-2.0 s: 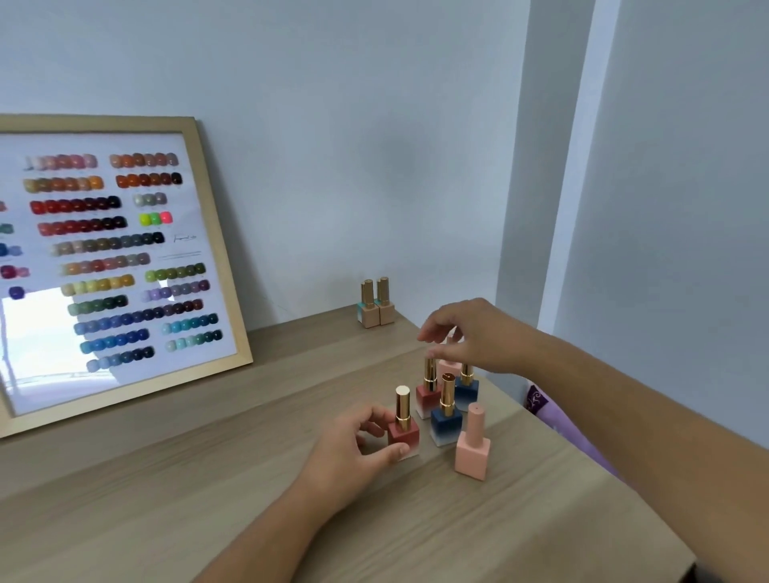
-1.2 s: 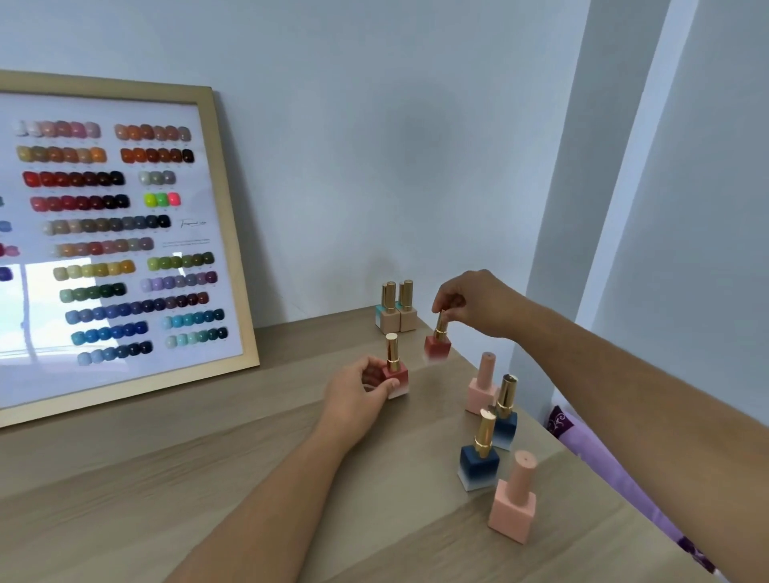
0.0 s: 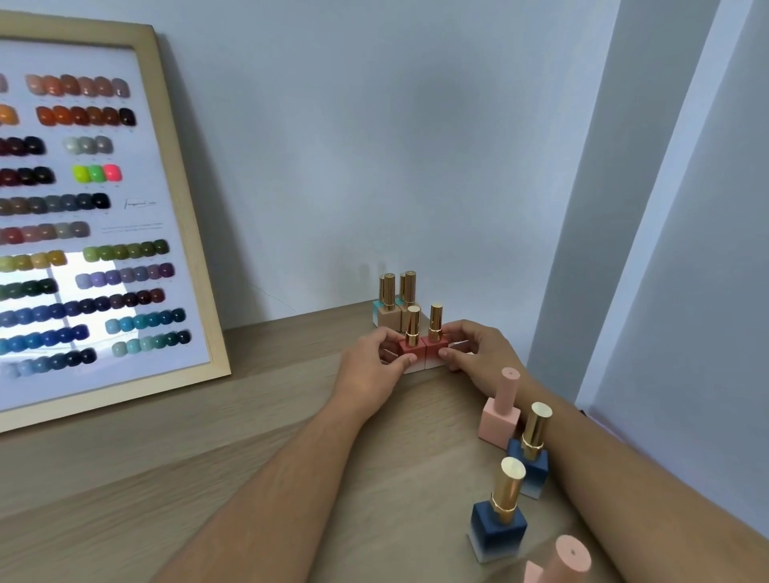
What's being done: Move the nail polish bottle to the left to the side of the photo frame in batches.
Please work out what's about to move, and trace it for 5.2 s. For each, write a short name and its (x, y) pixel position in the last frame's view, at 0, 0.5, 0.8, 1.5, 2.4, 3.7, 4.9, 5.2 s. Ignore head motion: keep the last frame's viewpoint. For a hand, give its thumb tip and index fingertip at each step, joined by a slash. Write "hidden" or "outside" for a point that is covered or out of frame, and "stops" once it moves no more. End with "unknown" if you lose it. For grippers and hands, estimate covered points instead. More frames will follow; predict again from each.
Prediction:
red nail polish bottle with gold cap: (413, 343) (399, 319) (395, 314) (390, 308) (380, 305) stops
red nail polish bottle with gold cap: (435, 339) (417, 315) (414, 311) (409, 305) (403, 299) stops
pink nail polish bottle: (501, 412) (501, 412) (501, 412) (501, 412) (501, 412) (425, 364) (395, 328) (394, 325)
pink nail polish bottle: (558, 570) (558, 570) (558, 570) (558, 570) (558, 570) (572, 407) (417, 325) (414, 320)
left hand: (417, 354)/(409, 338) (403, 332)/(390, 320) (399, 326)/(379, 311) (393, 317)/(375, 305) (450, 461)/(444, 432) (429, 374)/(424, 356) (398, 342)/(391, 322) (397, 338)/(384, 319)
right hand: (439, 350)/(437, 330) (421, 325)/(420, 307) (418, 322)/(416, 303) (412, 314)/(411, 297) (563, 417)/(546, 409) (563, 409)/(565, 400) (419, 334)/(414, 312) (421, 328)/(417, 309)

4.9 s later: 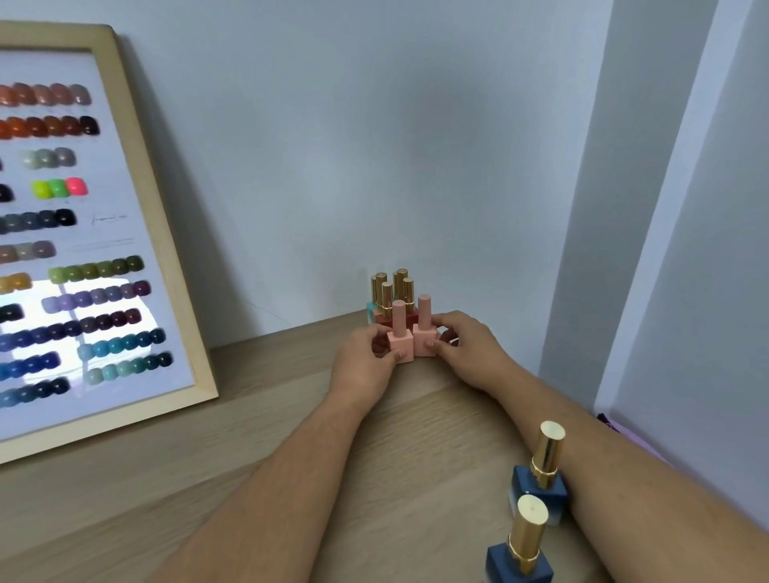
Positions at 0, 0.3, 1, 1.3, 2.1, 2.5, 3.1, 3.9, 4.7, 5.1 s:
pink nail polish bottle: (400, 335) (400, 331) (392, 323) (389, 317) (380, 319) stops
pink nail polish bottle: (424, 331) (421, 325) (414, 319) (410, 314) (400, 319) stops
blue nail polish bottle with gold cap: (521, 555) (521, 555) (521, 555) (521, 555) (521, 555) (503, 582) (470, 525) (384, 338) (390, 335) (389, 332)
blue nail polish bottle with gold cap: (541, 481) (541, 481) (541, 481) (541, 481) (541, 481) (527, 499) (528, 479) (423, 340) (412, 331) (410, 329)
left hand: (405, 351)/(396, 329) (403, 346)/(388, 326) (395, 335)/(376, 318) (392, 328)/(373, 314) (396, 383)/(394, 364) outside/(501, 544) (484, 582)/(480, 534) (392, 350)/(383, 341) (396, 346)/(374, 333) (393, 342)/(373, 331)
right hand: (427, 340)/(420, 317) (429, 334)/(424, 313) (418, 329)/(418, 308) (414, 325)/(414, 305) (495, 353)/(481, 348) (561, 495)/(525, 469) (537, 501)/(516, 468) (428, 347)/(423, 330) (420, 339)/(418, 314) (417, 336)/(414, 315)

